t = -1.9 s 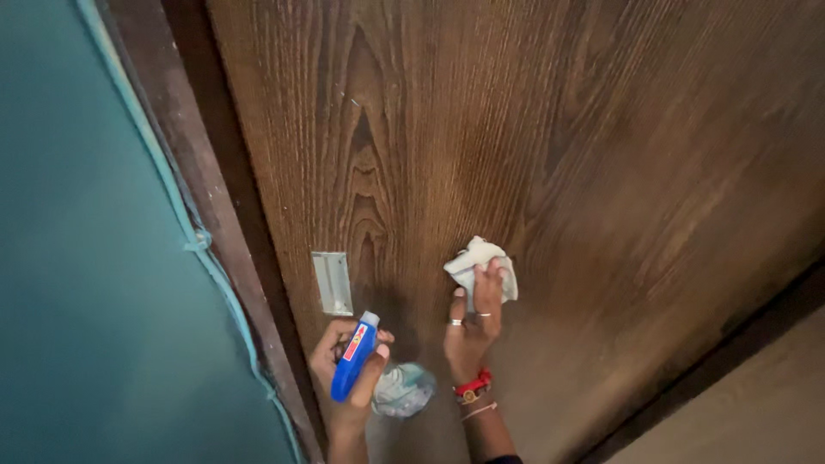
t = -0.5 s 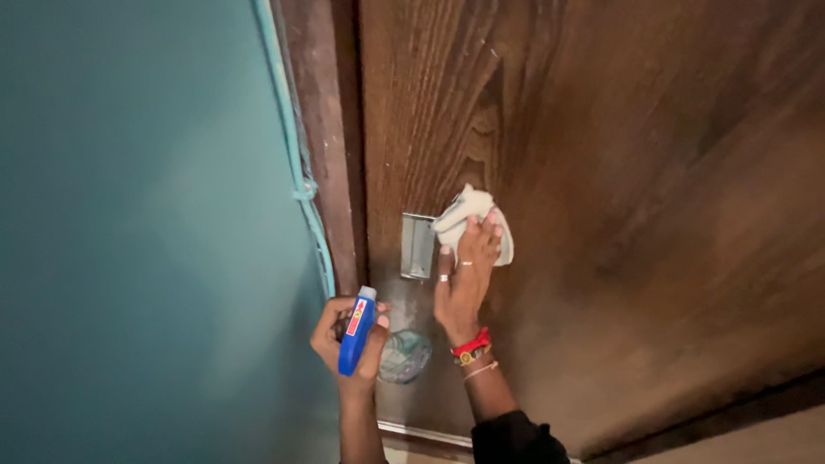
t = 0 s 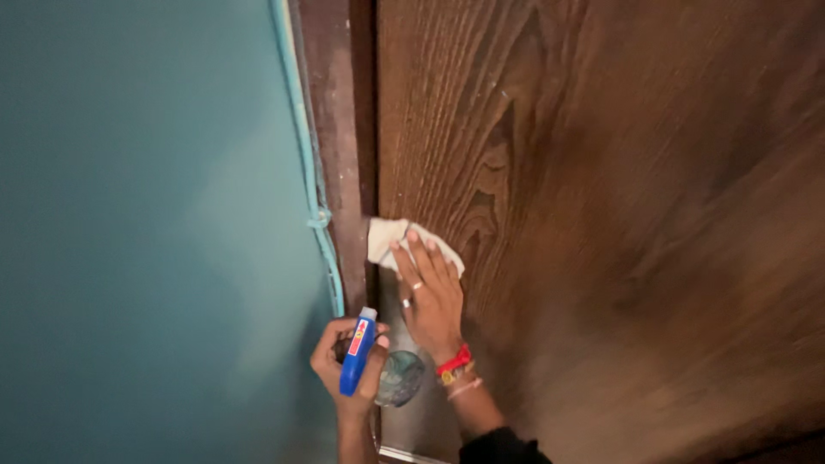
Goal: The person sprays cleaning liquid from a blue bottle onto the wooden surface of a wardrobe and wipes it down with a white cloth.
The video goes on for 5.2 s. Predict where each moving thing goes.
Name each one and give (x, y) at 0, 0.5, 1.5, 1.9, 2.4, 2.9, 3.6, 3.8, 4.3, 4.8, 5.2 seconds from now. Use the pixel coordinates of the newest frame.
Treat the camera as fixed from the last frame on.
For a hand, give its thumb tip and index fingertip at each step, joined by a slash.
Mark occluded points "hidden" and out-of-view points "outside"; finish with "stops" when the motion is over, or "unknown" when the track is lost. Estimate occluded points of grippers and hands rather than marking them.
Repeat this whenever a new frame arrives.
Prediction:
spray bottle with blue trigger head: (362, 353) (477, 361) (723, 421) (769, 417) (718, 379) (646, 373) (506, 380) (480, 377) (455, 376) (412, 383) (418, 388)
white cloth: (407, 246) (588, 273) outside outside outside (822, 294) (573, 302) (587, 293) (544, 297) (454, 253) (536, 280)
left hand: (381, 340)/(369, 327) (495, 347)/(483, 335) (745, 414)/(732, 397) (793, 413)/(778, 395) (736, 375)/(728, 358) (663, 369)/(657, 352) (520, 376)/(515, 355) (497, 368)/(489, 353) (471, 363)/(462, 350) (429, 369)/(417, 353) (433, 373)/(425, 358)
right hand: (405, 279)/(400, 244) (566, 297)/(592, 270) outside outside outside (767, 312)/(818, 293) (540, 319)/(575, 294) (555, 311)/(592, 287) (514, 315)/(541, 286) (430, 281)/(447, 242) (513, 305)/(542, 277)

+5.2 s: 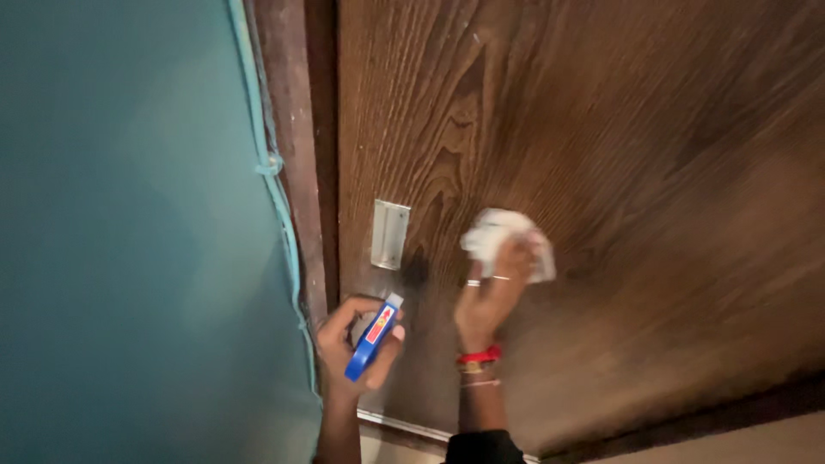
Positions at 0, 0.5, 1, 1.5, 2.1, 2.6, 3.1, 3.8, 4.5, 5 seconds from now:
spray bottle with blue trigger head: (375, 338) (461, 339) (564, 351) (668, 376) (702, 385) (639, 358) (526, 343) (426, 317) (418, 327) (424, 328)
white cloth: (507, 240) (584, 293) (678, 336) (804, 343) (796, 358) (741, 354) (649, 295) (569, 255) (502, 280) (511, 286)
left hand: (393, 324)/(386, 308) (482, 330)/(475, 317) (580, 344)/(577, 333) (683, 369)/(679, 358) (718, 380)/(709, 366) (654, 355)/(650, 343) (532, 342)/(536, 324) (444, 311)/(439, 295) (442, 323)/(432, 308) (452, 321)/(432, 315)
right hand: (479, 262)/(513, 237) (554, 297)/(604, 293) (656, 325)/(694, 338) (772, 337)/(820, 347) (762, 358)/(806, 366) (725, 354)/(745, 361) (613, 302)/(656, 292) (540, 273)/(561, 250) (485, 295)/(495, 275) (494, 301)/(503, 281)

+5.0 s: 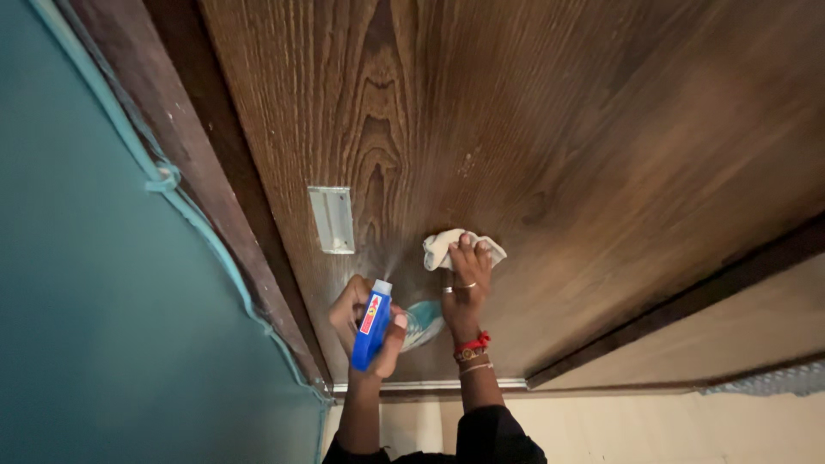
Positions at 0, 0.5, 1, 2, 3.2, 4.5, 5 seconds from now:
spray bottle with blue trigger head: (375, 326) (368, 330) (364, 335) (390, 344) (371, 360) (441, 312) (520, 304)
white cloth: (462, 249) (465, 245) (469, 249) (426, 250) (528, 198) (613, 229) (582, 190)
left hand: (402, 310)/(381, 310) (393, 313)/(375, 312) (392, 314)/(372, 310) (419, 347)/(393, 326) (396, 360)/(378, 347) (463, 307)/(447, 300) (545, 303)/(527, 294)
right hand: (450, 268)/(452, 247) (449, 266)/(454, 244) (456, 268)/(460, 248) (432, 267)/(420, 250) (502, 215)/(528, 198) (592, 244)/(624, 232) (556, 208)/(577, 181)

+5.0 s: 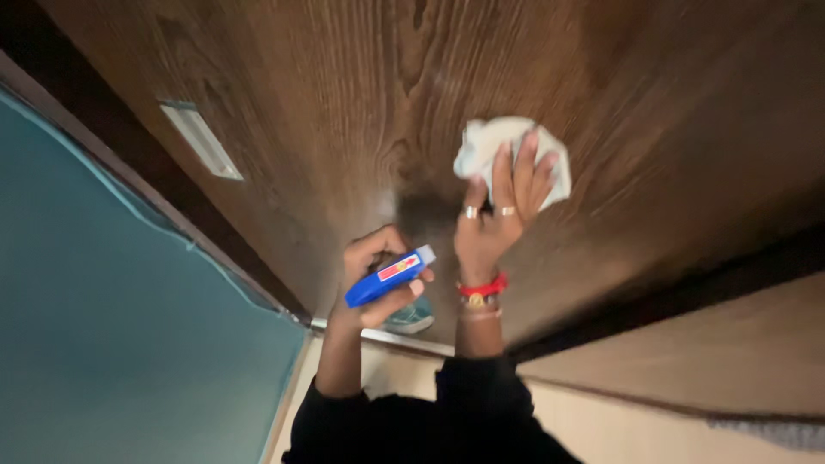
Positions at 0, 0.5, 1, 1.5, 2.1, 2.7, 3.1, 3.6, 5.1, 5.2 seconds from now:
spray bottle with blue trigger head: (392, 280) (404, 279) (425, 283) (345, 285) (207, 283) (135, 264) (162, 265) (200, 269) (472, 272) (487, 271)
white cloth: (511, 157) (720, 144) (679, 190) (472, 179) (346, 96) (206, 91) (292, 131) (411, 171) (638, 196) (686, 209)
left hand: (421, 284)/(406, 270) (427, 268)/(413, 261) (446, 272)/(435, 266) (364, 273)/(352, 267) (232, 271)/(221, 260) (156, 259)/(152, 245) (179, 253)/(175, 241) (225, 252)/(212, 246) (493, 266)/(485, 253) (508, 264)/(500, 252)
right hand: (479, 176)/(503, 144) (660, 152)/(719, 136) (644, 194)/(690, 179) (435, 195)/(464, 168) (299, 120)/(346, 80) (169, 122)/(179, 62) (283, 160)/(277, 119) (384, 190)/(412, 161) (604, 209)/(655, 186) (651, 221)/(709, 207)

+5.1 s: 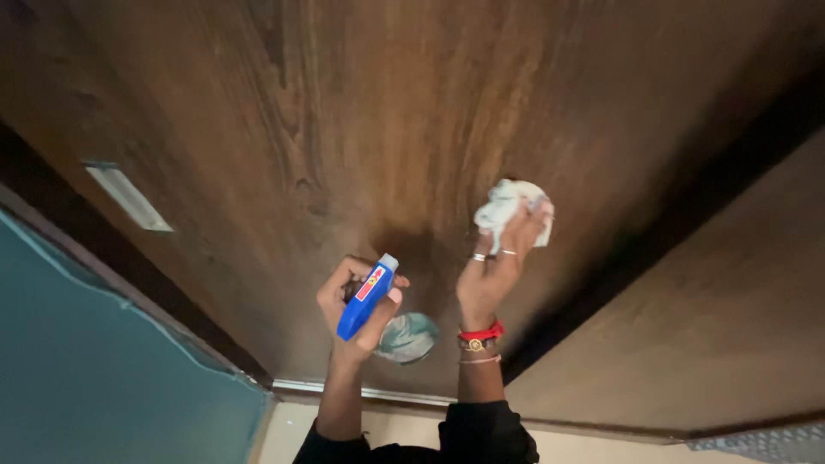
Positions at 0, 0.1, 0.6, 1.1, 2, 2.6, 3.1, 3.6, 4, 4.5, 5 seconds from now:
spray bottle with blue trigger head: (371, 300) (386, 297) (423, 287) (458, 256) (450, 247) (471, 229) (454, 263) (448, 258) (436, 265) (399, 284) (392, 289)
white cloth: (514, 211) (555, 217) (542, 226) (487, 217) (486, 220) (511, 198) (494, 238) (487, 233) (479, 221) (555, 208) (597, 211)
left hand: (391, 292)/(382, 281) (406, 288)/(397, 277) (445, 276)/(434, 267) (487, 237)/(452, 231) (468, 227)/(435, 225) (495, 208)/(459, 206) (477, 244)/(444, 242) (468, 239)/(436, 235) (460, 249)/(437, 242) (423, 270)/(413, 263) (411, 278)/(405, 269)
right hand: (489, 227)/(526, 201) (529, 231)/(574, 213) (512, 242)/(548, 219) (483, 233)/(501, 205) (515, 314)/(515, 297) (507, 295)/(510, 284) (492, 285)/(498, 278) (620, 281)/(634, 280) (470, 258)/(479, 238) (519, 227)/(564, 200) (556, 218)/(619, 208)

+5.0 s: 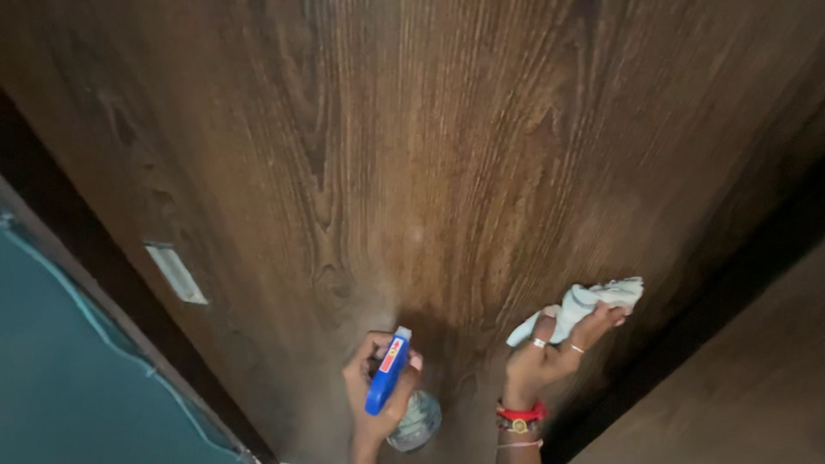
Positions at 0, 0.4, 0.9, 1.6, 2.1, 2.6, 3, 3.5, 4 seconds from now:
spray bottle with blue trigger head: (392, 374) (387, 377) (383, 372) (385, 380) (382, 377) (354, 376) (301, 370) (190, 380) (155, 379)
white cloth: (583, 305) (513, 303) (499, 293) (521, 301) (499, 289) (554, 311) (464, 285) (293, 288) (298, 253)
left hand: (410, 363)/(405, 354) (407, 362)/(400, 355) (402, 360)/(397, 352) (401, 369)/(400, 355) (401, 367)/(398, 355) (369, 363)/(367, 351) (319, 356)/(315, 344) (216, 363)/(209, 353) (180, 361)/(173, 351)
right hand: (547, 311)/(602, 303) (490, 322)/(522, 300) (479, 315)/(503, 289) (506, 324)/(549, 297) (488, 321)/(509, 285) (525, 314)/(573, 311) (445, 304)/(478, 284) (287, 312)/(296, 286) (273, 276)/(298, 250)

